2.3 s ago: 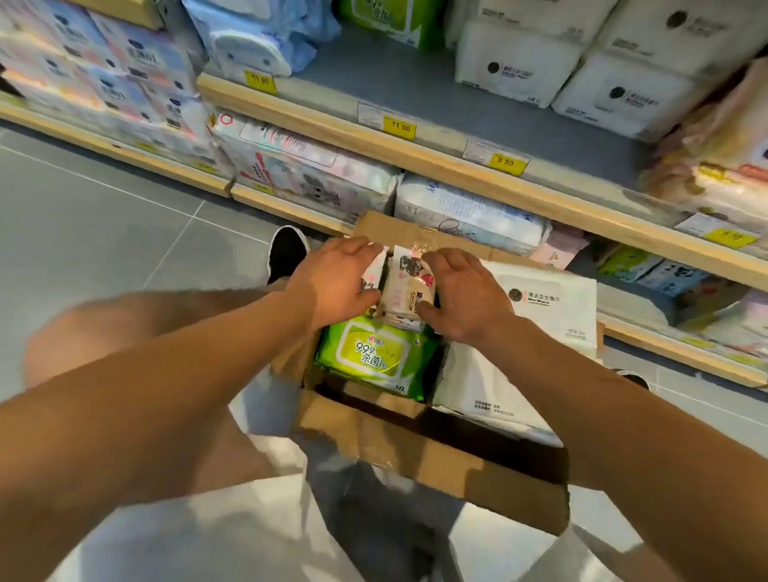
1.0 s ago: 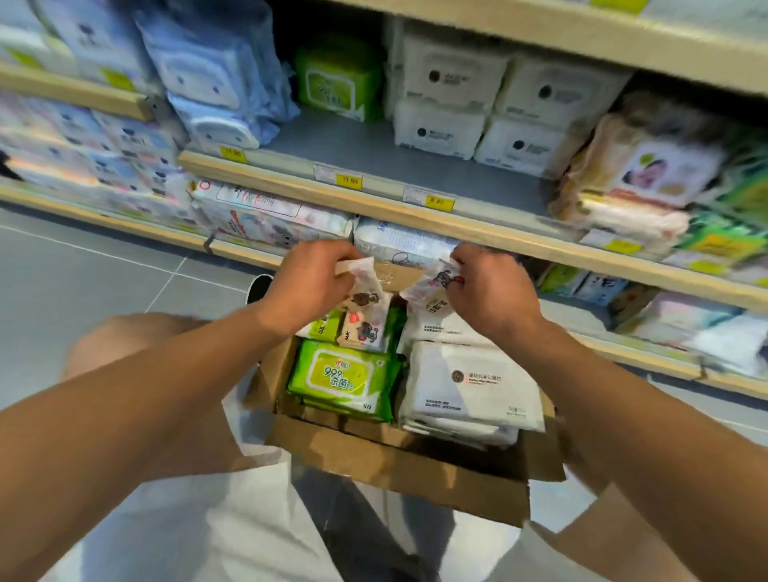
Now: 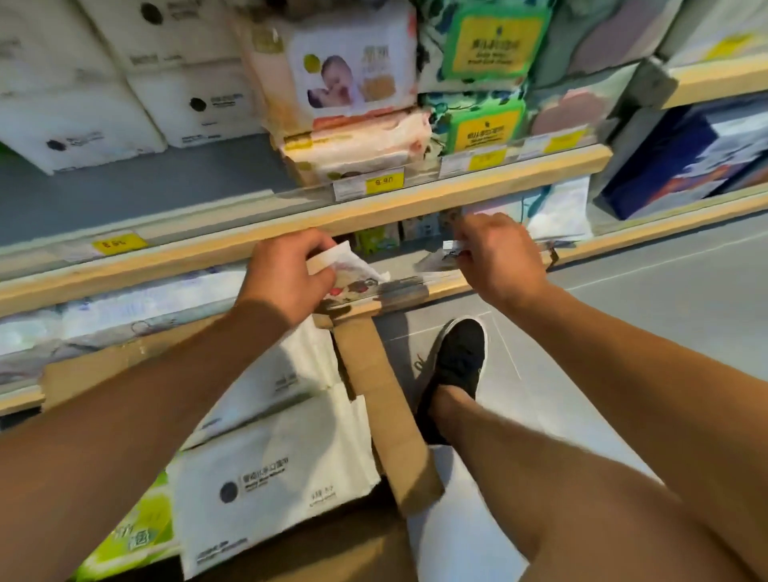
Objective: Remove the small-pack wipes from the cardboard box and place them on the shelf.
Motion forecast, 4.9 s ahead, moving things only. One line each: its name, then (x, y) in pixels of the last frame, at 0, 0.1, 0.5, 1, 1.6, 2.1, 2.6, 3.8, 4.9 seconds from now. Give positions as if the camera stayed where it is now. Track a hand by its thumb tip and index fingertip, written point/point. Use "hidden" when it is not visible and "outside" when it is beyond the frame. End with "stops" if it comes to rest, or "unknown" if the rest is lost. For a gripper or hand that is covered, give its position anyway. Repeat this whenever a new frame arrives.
small white cartoon wipes pack: (348, 276) (348, 276) (344, 276) (345, 279) (350, 280) (382, 272) (387, 235) hidden (380, 238)
small pale pink cartoon wipes pack: (443, 257) (433, 253) (418, 252) (424, 248) (419, 232) (423, 227) stops
left hand: (337, 266)/(345, 252) (338, 265)/(343, 251) (334, 266)/(339, 254) (337, 272)/(343, 256) (341, 271)/(349, 260) (374, 270)/(379, 258) (389, 247)/(394, 249) (296, 325)/(289, 259) (15, 488)/(11, 423)
right hand: (466, 247)/(463, 235) (460, 247)/(461, 242) (441, 256)/(435, 246) (445, 255)/(437, 251) (420, 275)/(427, 244) (421, 294)/(426, 238) (430, 304)/(439, 252) (341, 312)/(338, 244) (94, 474)/(70, 400)

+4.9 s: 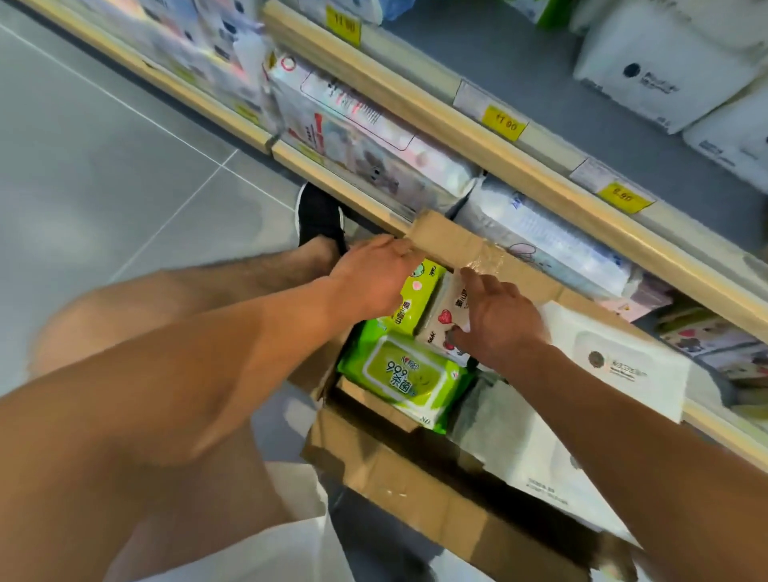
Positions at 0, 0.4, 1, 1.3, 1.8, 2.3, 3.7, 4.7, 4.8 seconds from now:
small lime green wipes pack: (413, 295) (417, 296) (516, 294) (725, 351) outside (743, 403) (715, 376) (716, 349) (713, 342)
small beige cartoon wipes pack: (446, 317) (448, 320) (626, 334) outside outside (761, 403) (755, 369) stops
left hand: (396, 291)/(423, 245) (399, 287)/(421, 246) (498, 280)/(516, 264) (709, 330)/(743, 322) outside (758, 406)/(758, 394) (732, 376)/(743, 368) (738, 369)/(724, 354) (740, 394)/(754, 360)
right hand: (448, 332)/(467, 266) (459, 322)/(474, 284) (680, 329)/(674, 325) outside outside outside (699, 409)/(758, 379) (693, 424)/(744, 392) (722, 436)/(766, 399)

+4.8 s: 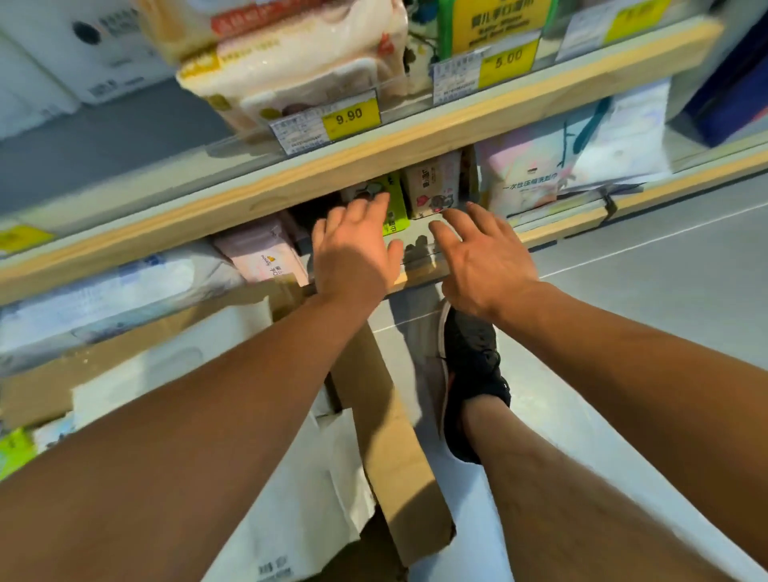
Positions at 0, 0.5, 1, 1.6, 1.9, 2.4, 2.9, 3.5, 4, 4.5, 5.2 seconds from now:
small lime green wipes pack: (14, 452) (14, 452) (14, 452) (14, 452) (25, 481) outside outside (188, 373) (366, 292) (366, 262) (373, 260)
small blue panda wipes pack: (54, 433) (54, 433) (54, 433) (54, 433) (64, 474) outside outside (399, 278) (476, 220) (434, 226) (434, 195)
left hand: (397, 238)/(381, 196) (150, 411)/(131, 306) outside outside (11, 512)/outside outside outside (124, 364)/(135, 329) (347, 289)/(354, 270) (354, 258)/(361, 245) (360, 254)/(364, 234)
right hand: (444, 279)/(433, 212) (246, 358)/(237, 252) outside (56, 499)/(25, 422) (72, 487)/(37, 424) outside outside (440, 270)/(415, 226) (498, 217)/(488, 202) (458, 231)/(448, 215) (457, 218)/(441, 189)

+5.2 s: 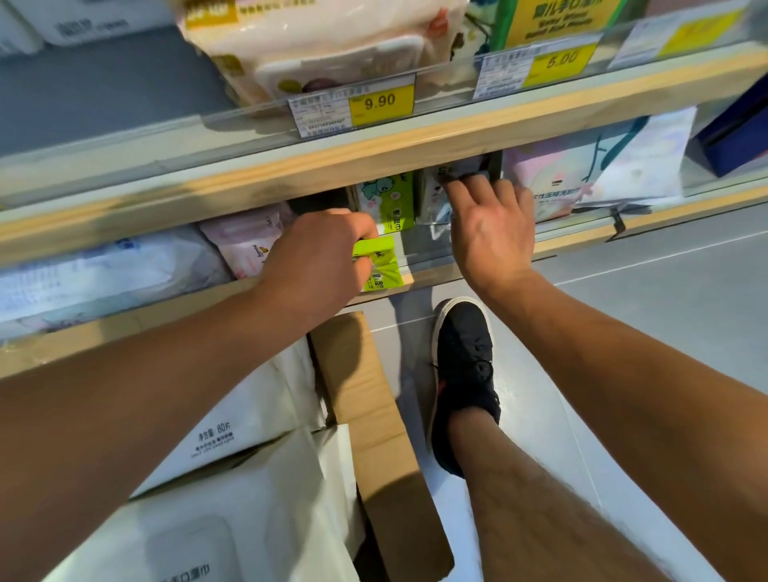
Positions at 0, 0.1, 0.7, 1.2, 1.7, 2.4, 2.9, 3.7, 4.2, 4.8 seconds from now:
small lime green wipes pack: (382, 263) (383, 264) (395, 249) (400, 208) (402, 207) (393, 205) (387, 203) stops
small blue panda wipes pack: (56, 442) (56, 442) (56, 442) (56, 442) (56, 442) (56, 442) (56, 442) (56, 442) outside outside
left hand: (368, 255)/(373, 233) (373, 256)/(377, 234) (383, 238)/(386, 221) (395, 210)/(394, 197) (398, 208)/(383, 209) (88, 517)/(76, 372) outside outside outside outside
right hand: (470, 222)/(457, 190) (463, 234)/(450, 186) (432, 263)/(449, 187) (439, 276)/(449, 205) (444, 288)/(447, 217) (208, 455)/(158, 300) outside (14, 514)/outside outside outside

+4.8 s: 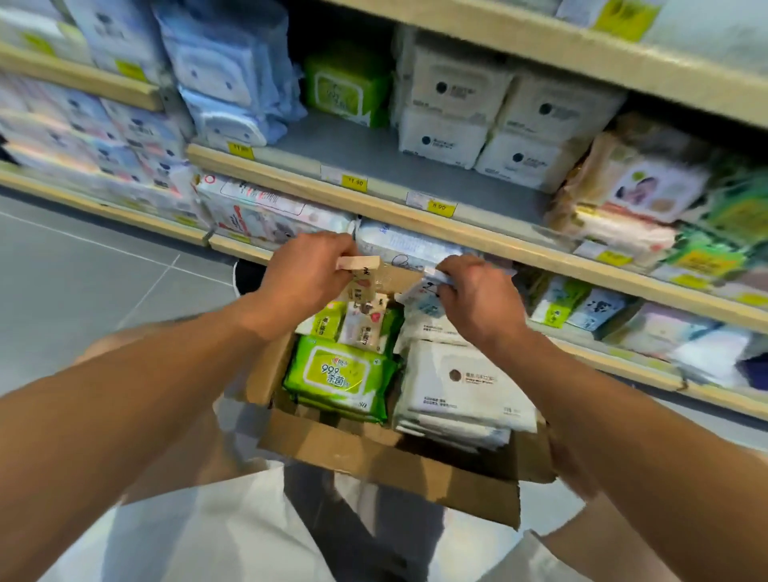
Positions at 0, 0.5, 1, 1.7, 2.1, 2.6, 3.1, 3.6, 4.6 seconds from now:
small beige cartoon wipes pack: (360, 277) (551, 283) (596, 318) (566, 321) (564, 322) (572, 317) (567, 322) (564, 312) hidden
small blue panda wipes pack: (426, 289) (609, 299) (642, 329) (586, 323) (597, 314) stops
left hand: (349, 271)/(355, 260) (547, 273)/(554, 261) (590, 312)/(598, 305) (564, 314)/(565, 311) (563, 315)/(567, 310) (565, 310)/(571, 308) (564, 317)/(570, 314) (567, 301)/(567, 294) (543, 305)/(553, 271)
right hand: (441, 279)/(440, 276) (646, 300)/(631, 293) (667, 329)/(661, 323) (603, 323)/(601, 320) (593, 335)/(599, 306) (579, 353)/(598, 315) (580, 351)/(599, 316) (578, 349)/(597, 314) (574, 324)/(582, 279)

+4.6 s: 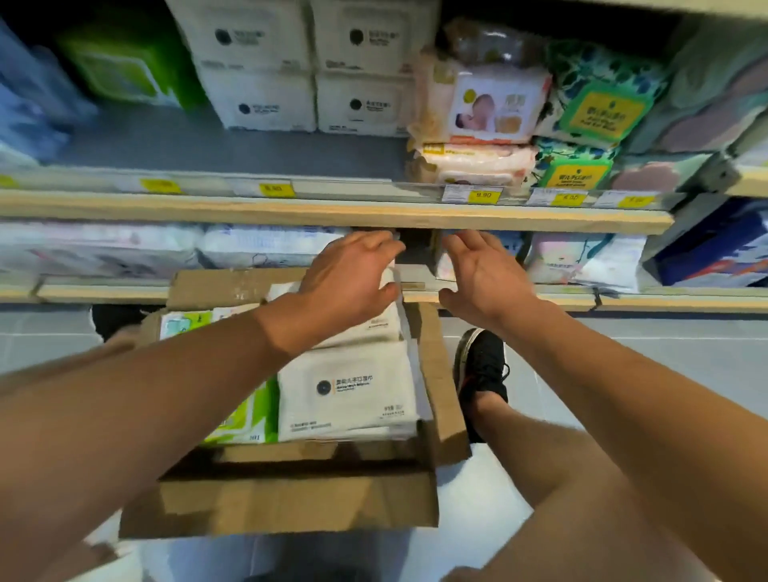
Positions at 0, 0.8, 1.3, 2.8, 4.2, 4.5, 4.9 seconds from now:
small lime green wipes pack: (186, 323) (186, 323) (189, 344) (301, 254) (457, 275) (459, 278) (472, 267)
small pale pink cartoon wipes pack: (234, 312) (234, 312) (223, 340) (401, 246) (492, 268) (501, 259) (501, 261)
left hand: (398, 280)/(403, 236) (145, 355)/(152, 312) (172, 352)/(178, 305) (280, 245)/(289, 222) (450, 269)/(449, 265) (452, 271)/(452, 263) (463, 262)/(466, 252)
right hand: (442, 290)/(442, 235) (210, 353)/(206, 311) (231, 355)/(222, 301) (427, 242)/(419, 230) (508, 265)/(503, 258) (500, 285)/(497, 244) (492, 301)/(506, 257)

